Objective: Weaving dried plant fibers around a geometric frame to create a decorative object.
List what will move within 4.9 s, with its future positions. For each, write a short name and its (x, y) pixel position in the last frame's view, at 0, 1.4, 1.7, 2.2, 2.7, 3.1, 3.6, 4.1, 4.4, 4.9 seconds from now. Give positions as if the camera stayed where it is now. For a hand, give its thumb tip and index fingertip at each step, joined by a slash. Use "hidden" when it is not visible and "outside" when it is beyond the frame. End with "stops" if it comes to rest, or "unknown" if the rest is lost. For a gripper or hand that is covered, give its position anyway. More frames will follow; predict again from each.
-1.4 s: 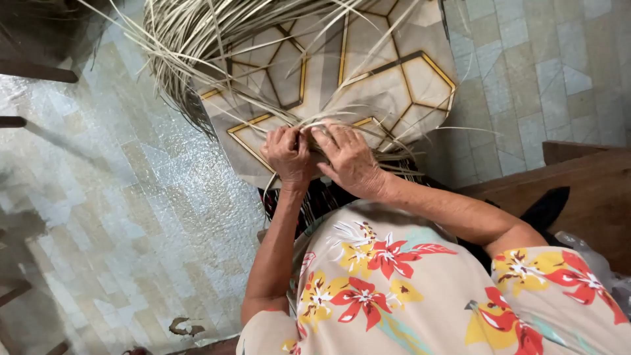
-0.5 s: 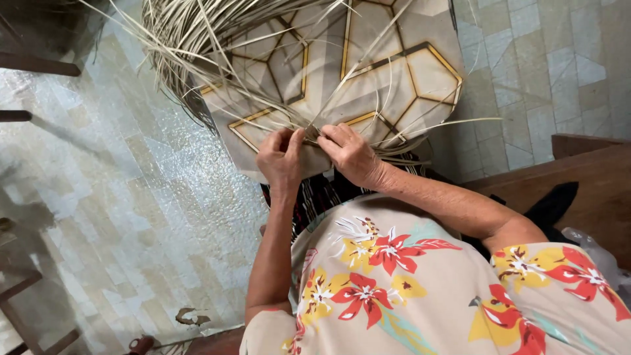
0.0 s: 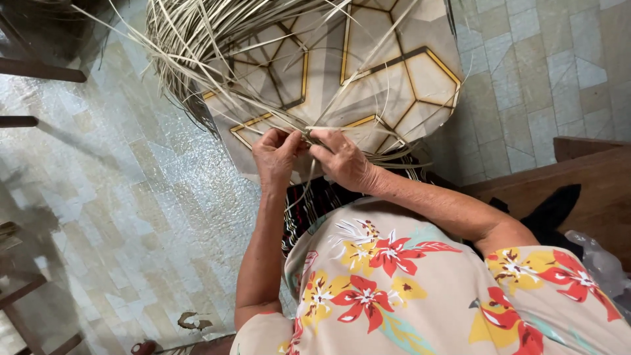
partly woven bunch of dried fibers: (307, 136) (322, 145) (325, 146) (331, 138) (338, 128) (331, 128) (340, 131) (329, 128) stops
left hand: (300, 130)/(298, 135) (318, 145)/(314, 147) (320, 150)/(313, 147) (329, 118)/(312, 100) outside (337, 151)/(313, 127) (209, 42)/(220, 37) (310, 130)/(307, 129) (320, 131)/(313, 133) (334, 133)/(314, 136)
right hand: (317, 152)/(306, 147) (351, 147)/(349, 124) (330, 170)/(335, 177) (356, 149)/(355, 148) (378, 138)/(365, 133) (354, 131)/(356, 135) (356, 140)/(354, 147) (343, 137)/(354, 145) stops

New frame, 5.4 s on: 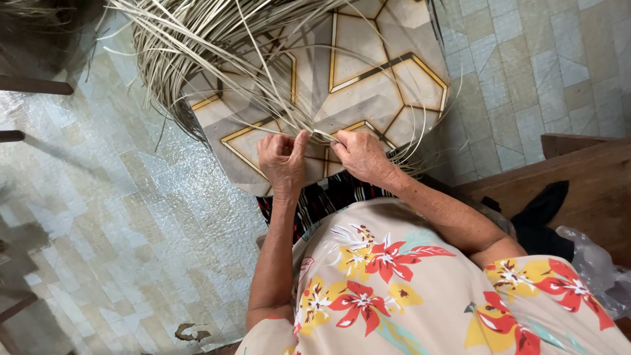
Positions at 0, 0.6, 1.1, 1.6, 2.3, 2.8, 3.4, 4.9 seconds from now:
partly woven bunch of dried fibers: (317, 136) (314, 149) (310, 144) (311, 144) (311, 145) (305, 156) (328, 139) (303, 137)
left hand: (307, 132)/(293, 148) (290, 121)/(271, 109) (285, 127)/(284, 103) (307, 150)/(281, 108) (294, 140)/(285, 106) (255, 111)/(275, 105) (137, 27)/(154, 28) (305, 128)/(296, 140)
right hand: (334, 143)/(343, 151) (333, 149)/(323, 144) (317, 155)/(324, 174) (316, 156)/(321, 174) (317, 156)/(323, 173) (309, 169)/(314, 177) (340, 141)/(341, 150) (327, 151)/(333, 158)

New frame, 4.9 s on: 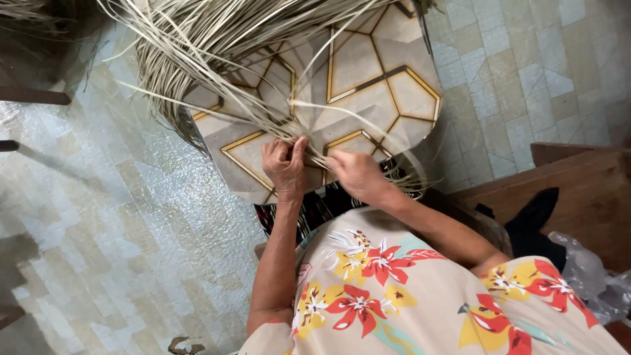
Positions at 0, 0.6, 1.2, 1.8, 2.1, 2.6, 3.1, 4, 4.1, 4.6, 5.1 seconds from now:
single dried fiber strand: hidden hidden hidden (354, 8) (319, 75) (277, 172) (279, 173) (291, 112) (294, 131) (310, 102) (310, 109)
left hand: (306, 137)/(296, 148) (309, 141)/(295, 155) (281, 147)/(295, 152) (284, 157)/(293, 158) (267, 164)/(307, 137) (198, 130)/(198, 128) (152, 120)/(150, 123) (166, 108)/(95, 113) (246, 133)/(239, 132) (289, 172)/(288, 172) (283, 168)/(285, 168)
right hand: (326, 159)/(333, 166) (389, 82)/(388, 80) (283, 48)/(292, 50) outside (264, 180)/(278, 175) (343, 190)/(333, 173) (414, 213)/(421, 215) (411, 167)/(407, 159) (364, 169)/(358, 169) (354, 121)/(361, 124) (330, 159)/(326, 141)

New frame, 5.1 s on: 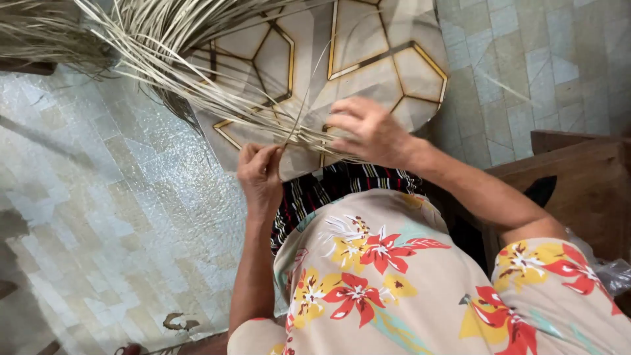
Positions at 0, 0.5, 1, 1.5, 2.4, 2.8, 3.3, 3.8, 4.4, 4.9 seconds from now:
partly woven bunch of dried fibers: (298, 136) (306, 141) (305, 128) (290, 120) (288, 113) (288, 115) (295, 116) (300, 120) stops
single dried fiber strand: (309, 87) (345, 77) (350, 79) hidden hidden hidden hidden hidden hidden hidden
left hand: (279, 150)/(281, 150) (298, 143)/(295, 148) (302, 134)/(298, 137) (294, 132)/(293, 135) (289, 128)/(287, 128) (291, 134)/(292, 132) (295, 127)/(292, 128) (296, 126)/(295, 128) (292, 129)/(292, 130) (297, 128)/(293, 133)
right hand: (329, 142)/(325, 122) (319, 149)/(308, 146) (316, 143)/(316, 133) (294, 126)/(290, 129) (287, 124)/(290, 124) (286, 126)/(289, 124) (297, 143)/(302, 138) (306, 127)/(320, 130) (305, 141)/(299, 141) (280, 126)/(272, 118)

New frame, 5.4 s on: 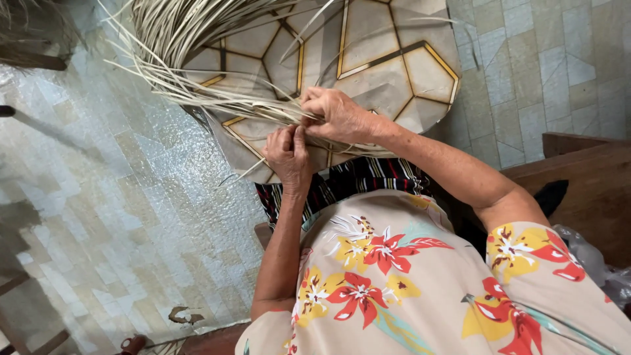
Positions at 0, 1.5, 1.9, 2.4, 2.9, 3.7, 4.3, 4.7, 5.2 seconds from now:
right hand: (306, 134)/(303, 125) (315, 136)/(316, 137) (298, 127)/(285, 133) (294, 116)/(295, 115) (310, 144)/(312, 135) (294, 129)/(293, 131) (321, 131)/(318, 133) (448, 63)/(463, 31) (328, 139)/(320, 133)

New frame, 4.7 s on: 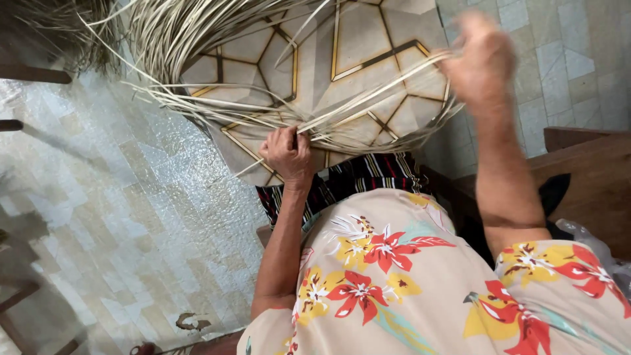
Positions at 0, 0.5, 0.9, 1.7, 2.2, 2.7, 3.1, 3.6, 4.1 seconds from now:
partly woven bunch of dried fibers: (304, 129) (303, 126) (306, 127) (294, 123) (281, 121) (284, 134) stops
single dried fiber strand: hidden hidden hidden hidden hidden (256, 108) (283, 126) (317, 127) (304, 68)
left hand: (302, 128)/(300, 130) (302, 122)/(301, 122) (171, 87)/(148, 99) (297, 125)/(289, 132) (275, 132)/(287, 140) (218, 167)/(285, 123) (179, 106)/(197, 102) (172, 88)/(181, 106) (222, 107)/(209, 91)
right hand: (438, 59)/(451, 28) (323, 139)/(315, 133) (319, 139)/(312, 134) (312, 46)/(314, 47) (290, 19)/(288, 24) (256, 172)/(265, 172) (369, 149)/(368, 151) (472, 162)/(464, 164) (384, 117)/(378, 129)

